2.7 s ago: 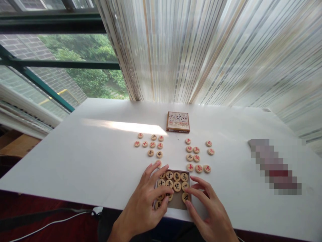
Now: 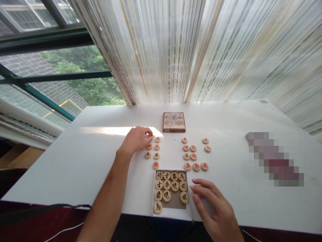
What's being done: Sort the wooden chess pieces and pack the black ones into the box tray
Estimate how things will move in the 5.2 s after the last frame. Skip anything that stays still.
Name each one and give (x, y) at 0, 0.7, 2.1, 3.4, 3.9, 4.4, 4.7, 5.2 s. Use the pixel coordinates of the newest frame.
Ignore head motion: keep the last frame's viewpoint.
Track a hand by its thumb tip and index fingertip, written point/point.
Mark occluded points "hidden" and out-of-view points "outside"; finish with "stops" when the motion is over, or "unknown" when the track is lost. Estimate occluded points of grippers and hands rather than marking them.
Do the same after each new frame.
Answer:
round wooden chess piece with black character: (150, 137) (171, 143) (175, 150) (176, 150) (176, 154) (177, 153) (176, 150) (176, 150)
left hand: (152, 136)/(152, 136) (170, 148)/(172, 140) (175, 157)/(176, 147) (174, 155)/(176, 147) (176, 160)/(179, 153) (174, 159)/(178, 151) (173, 156)/(176, 147) (174, 154)/(176, 147)
right hand: (196, 195)/(191, 190) (185, 151)/(181, 148) (177, 154)/(176, 148) (178, 153)/(176, 148) (176, 153)/(178, 153) (178, 150)/(178, 152) (179, 153)/(176, 148) (178, 156)/(177, 148)

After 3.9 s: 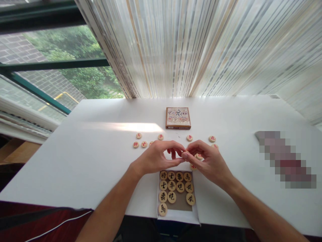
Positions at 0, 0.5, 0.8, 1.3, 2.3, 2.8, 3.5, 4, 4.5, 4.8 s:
left hand: (183, 161)/(186, 153) (181, 160)/(185, 151) (180, 157)/(183, 147) (181, 155)/(183, 147) (184, 154)/(182, 152) (181, 155)/(184, 148) (182, 158)/(185, 150) (184, 160)/(186, 152) (185, 161)/(186, 154) (182, 160)/(184, 153)
right hand: (183, 154)/(185, 153) (186, 151)/(186, 153) (187, 153)/(184, 148) (185, 157)/(184, 148) (183, 160)/(184, 154) (185, 157)/(185, 152) (186, 156)/(186, 151) (187, 153)/(188, 152) stops

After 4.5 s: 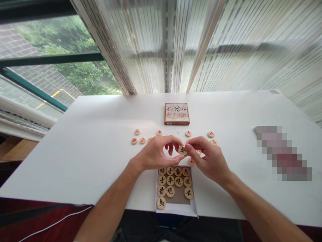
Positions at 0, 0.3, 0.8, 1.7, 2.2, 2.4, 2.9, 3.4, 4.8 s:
round wooden chess piece with black character: (183, 150) (180, 149) (180, 166) (179, 192) stops
left hand: (183, 156)/(184, 149) (180, 155)/(182, 148) (179, 172)/(182, 165) (180, 199)/(182, 191) (179, 196)/(181, 191) (179, 197)/(181, 192) (178, 196)/(179, 191) (183, 201)/(184, 194) (167, 180)/(170, 175)
right hand: (186, 147)/(187, 148) (186, 148)/(186, 148) (193, 142)/(191, 140) (191, 145)/(189, 144) stops

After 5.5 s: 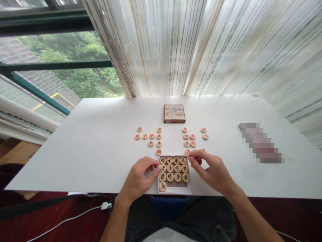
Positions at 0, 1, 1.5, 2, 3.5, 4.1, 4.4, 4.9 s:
round wooden chess piece with black character: (151, 144) (151, 144) (151, 144) (150, 146) (161, 160) (167, 167) (170, 171) (169, 175)
left hand: (160, 168)/(160, 166) (162, 178)/(157, 175) (149, 148)/(153, 142) (149, 152)/(153, 146) (162, 165)/(163, 157) (169, 172)/(170, 163) (172, 176)/(176, 166) (172, 179)/(175, 171)
right hand: (191, 159)/(190, 159) (187, 174)/(195, 181) stops

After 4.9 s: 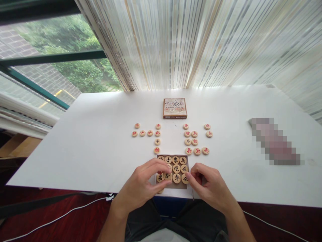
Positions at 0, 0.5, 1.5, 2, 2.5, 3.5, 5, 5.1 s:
round wooden chess piece with black character: (167, 176) (171, 178) (170, 184) (169, 188) stops
round wooden chess piece with black character: (188, 142) (188, 142) (188, 142) (188, 142) (188, 142) (188, 142) (174, 142) (173, 142)
left hand: (170, 182)/(172, 174) (173, 187)/(170, 175) (157, 185)/(155, 185) (157, 184)/(155, 186) (157, 184)/(154, 185) (160, 179)/(153, 185) (152, 171)/(153, 173) (152, 171)/(153, 173)
right hand: (187, 173)/(196, 183) (195, 173)/(196, 178) (174, 186)/(170, 185) (170, 187)/(171, 192) (172, 185)/(171, 192) (175, 181)/(172, 186) (181, 144)/(171, 144) (176, 143)/(170, 143)

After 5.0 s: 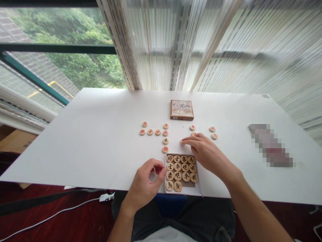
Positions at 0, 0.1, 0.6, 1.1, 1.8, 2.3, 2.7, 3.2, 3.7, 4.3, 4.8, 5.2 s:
round wooden chess piece with black character: (183, 143) (181, 142) (180, 142) (194, 167) (190, 165) stops
left hand: (165, 169)/(164, 171) (165, 169)/(165, 171) (165, 168)/(165, 172) (165, 172)/(165, 175) (188, 169)/(191, 166) (187, 167)/(190, 165) (191, 172)/(191, 164) (190, 172)/(190, 163) stops
right hand: (191, 144)/(181, 144) (186, 143)/(179, 142) (181, 144)/(176, 141) (198, 172)/(191, 163) (193, 174)/(192, 164) (194, 174)/(194, 165) (194, 174)/(192, 165) (194, 173)/(192, 164) (194, 172)/(192, 164) (195, 172)/(191, 164) (195, 172)/(192, 164) (201, 167)/(198, 162)

